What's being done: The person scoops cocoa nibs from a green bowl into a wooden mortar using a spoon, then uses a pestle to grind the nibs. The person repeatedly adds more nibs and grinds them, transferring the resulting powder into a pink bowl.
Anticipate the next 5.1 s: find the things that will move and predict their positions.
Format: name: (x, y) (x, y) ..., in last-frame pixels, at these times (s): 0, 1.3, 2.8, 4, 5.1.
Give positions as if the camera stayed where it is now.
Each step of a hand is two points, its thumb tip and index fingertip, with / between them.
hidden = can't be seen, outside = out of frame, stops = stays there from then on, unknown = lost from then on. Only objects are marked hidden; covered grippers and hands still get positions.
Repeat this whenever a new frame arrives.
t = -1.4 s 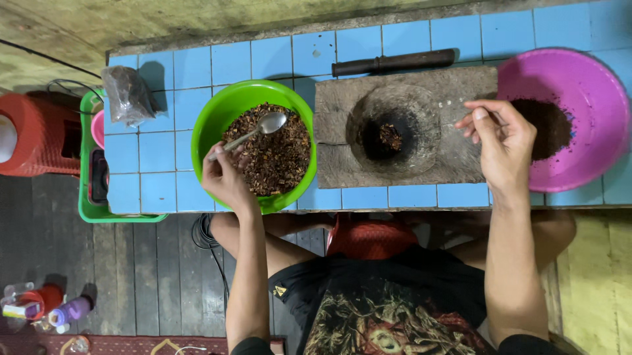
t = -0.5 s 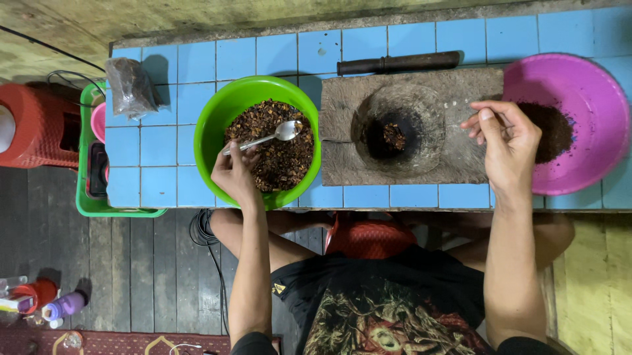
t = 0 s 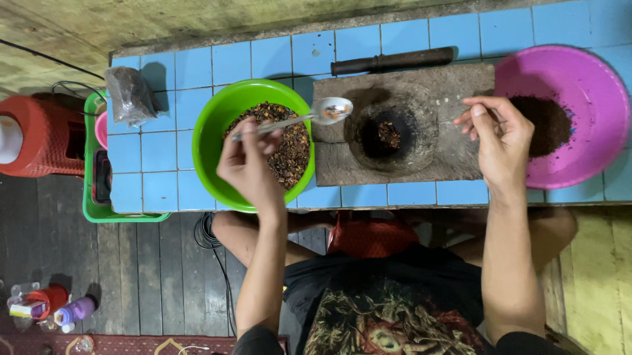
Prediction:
metal spoon: (294, 120) (356, 140) (361, 137) stops
dark wooden pestle: (392, 62) (392, 62) (389, 73) (508, 30) (461, 84)
left hand: (249, 126)/(254, 118) (348, 133)/(344, 128) (343, 92)/(343, 70) outside (382, 118)/(349, 54)
right hand: (474, 106)/(465, 104) (474, 108)/(464, 106) (417, 78)/(414, 66) (432, 88)/(443, 39) (443, 39)/(450, 70)

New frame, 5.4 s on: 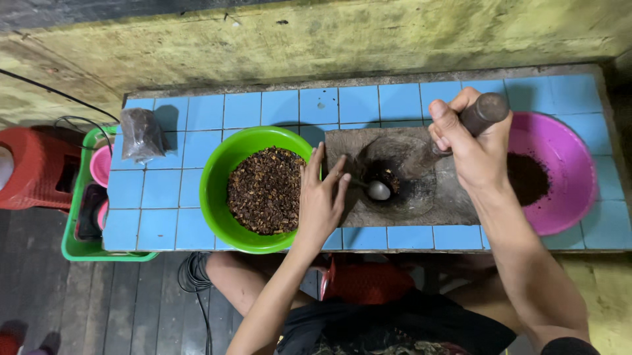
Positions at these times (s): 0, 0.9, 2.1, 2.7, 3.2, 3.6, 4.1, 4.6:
metal spoon: (365, 185) (356, 161) stops
dark wooden pestle: (450, 138) (423, 162) (418, 169) (423, 170) (444, 169) (436, 167) (428, 173) (425, 172)
left hand: (348, 178)/(346, 159) (338, 170)/(343, 161) (334, 168)/(340, 160) stops
right hand: (434, 100)/(446, 129) (428, 132)/(439, 157) (415, 142)/(426, 167) (424, 144)/(434, 168) (439, 145)/(451, 174) (442, 143)/(450, 168) (427, 151)/(437, 176) (421, 150)/(431, 177)

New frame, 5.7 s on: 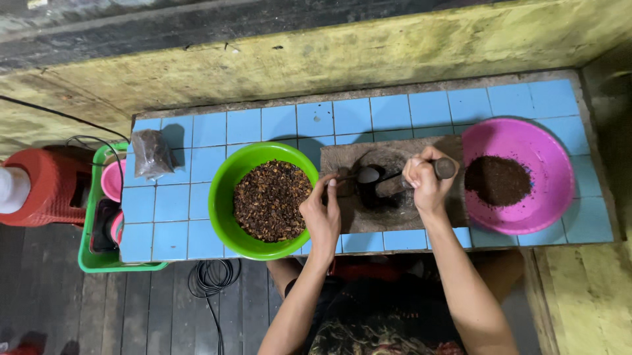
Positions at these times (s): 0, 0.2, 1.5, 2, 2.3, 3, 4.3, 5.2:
dark wooden pestle: (413, 179) (411, 183) (408, 195) (416, 184) (424, 180) (419, 182) (413, 187) (441, 186)
left hand: (332, 182)/(339, 176) (331, 181)/(339, 174) (331, 185)/(339, 179) (330, 180)/(336, 176) (329, 180)/(333, 176) (328, 181)/(334, 176) (321, 182)/(326, 177) (321, 181)/(325, 176)
right hand: (412, 158)/(418, 178) (409, 167)/(418, 184) (407, 177)/(412, 197) (423, 162)/(427, 181) (428, 159)/(432, 179) (417, 164)/(432, 183) (419, 168)/(423, 187) (464, 169)/(469, 188)

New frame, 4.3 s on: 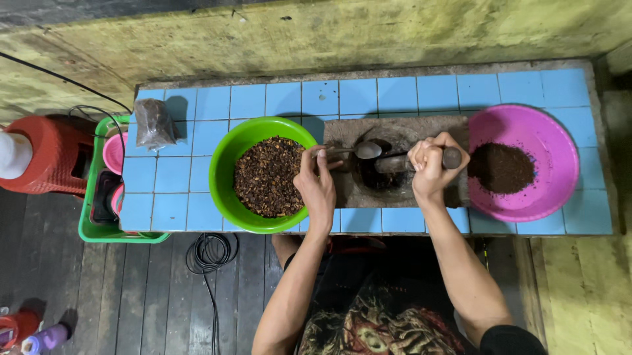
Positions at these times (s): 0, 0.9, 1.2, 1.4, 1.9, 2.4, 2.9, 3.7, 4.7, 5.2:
dark wooden pestle: (415, 162) (443, 160) (415, 160) (433, 156) (439, 156) (425, 159) (425, 158) (435, 157) (417, 159) (423, 159)
right hand: (422, 142)/(424, 162) (468, 143)/(471, 163) (420, 140)/(425, 160) (446, 136)/(450, 155) (459, 139)/(465, 157) (438, 138)/(443, 157) (437, 137)/(441, 156) (451, 136)/(455, 157) (422, 138)/(428, 159) (429, 141)/(433, 158)

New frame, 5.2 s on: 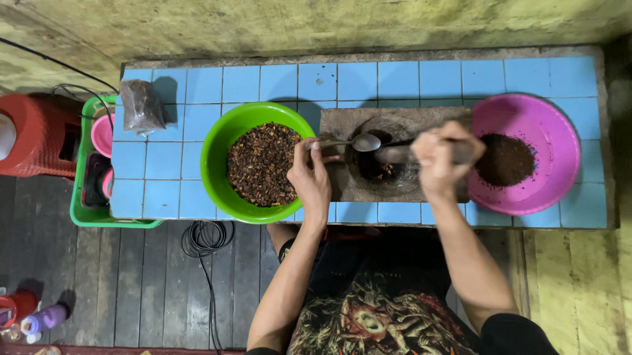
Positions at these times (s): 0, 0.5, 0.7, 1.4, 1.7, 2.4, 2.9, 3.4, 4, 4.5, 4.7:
dark wooden pestle: (421, 154) (435, 148) (412, 149) (423, 158) (443, 169) (458, 147) (423, 152) (422, 152) (408, 164) (412, 159) (424, 157)
right hand: (428, 135)/(431, 153) (446, 131)/(459, 153) (416, 131)/(426, 148) (441, 132)/(446, 151) (470, 152)/(473, 174) (494, 129)/(494, 149) (429, 134)/(437, 154) (430, 131)/(435, 151) (405, 150)/(414, 169) (410, 143)/(418, 165) (435, 141)/(440, 160)

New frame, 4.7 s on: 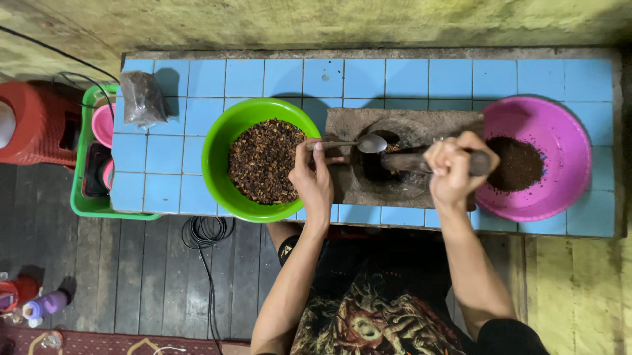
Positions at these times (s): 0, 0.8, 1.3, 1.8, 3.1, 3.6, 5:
dark wooden pestle: (432, 163) (437, 165) (444, 165) (440, 167) (449, 160) (458, 160) (427, 153)
right hand: (444, 147)/(448, 167) (449, 147)/(450, 167) (465, 148)/(469, 172) (465, 150)/(469, 172) (466, 144)/(468, 166) (496, 144)/(496, 168) (443, 128)/(446, 147)

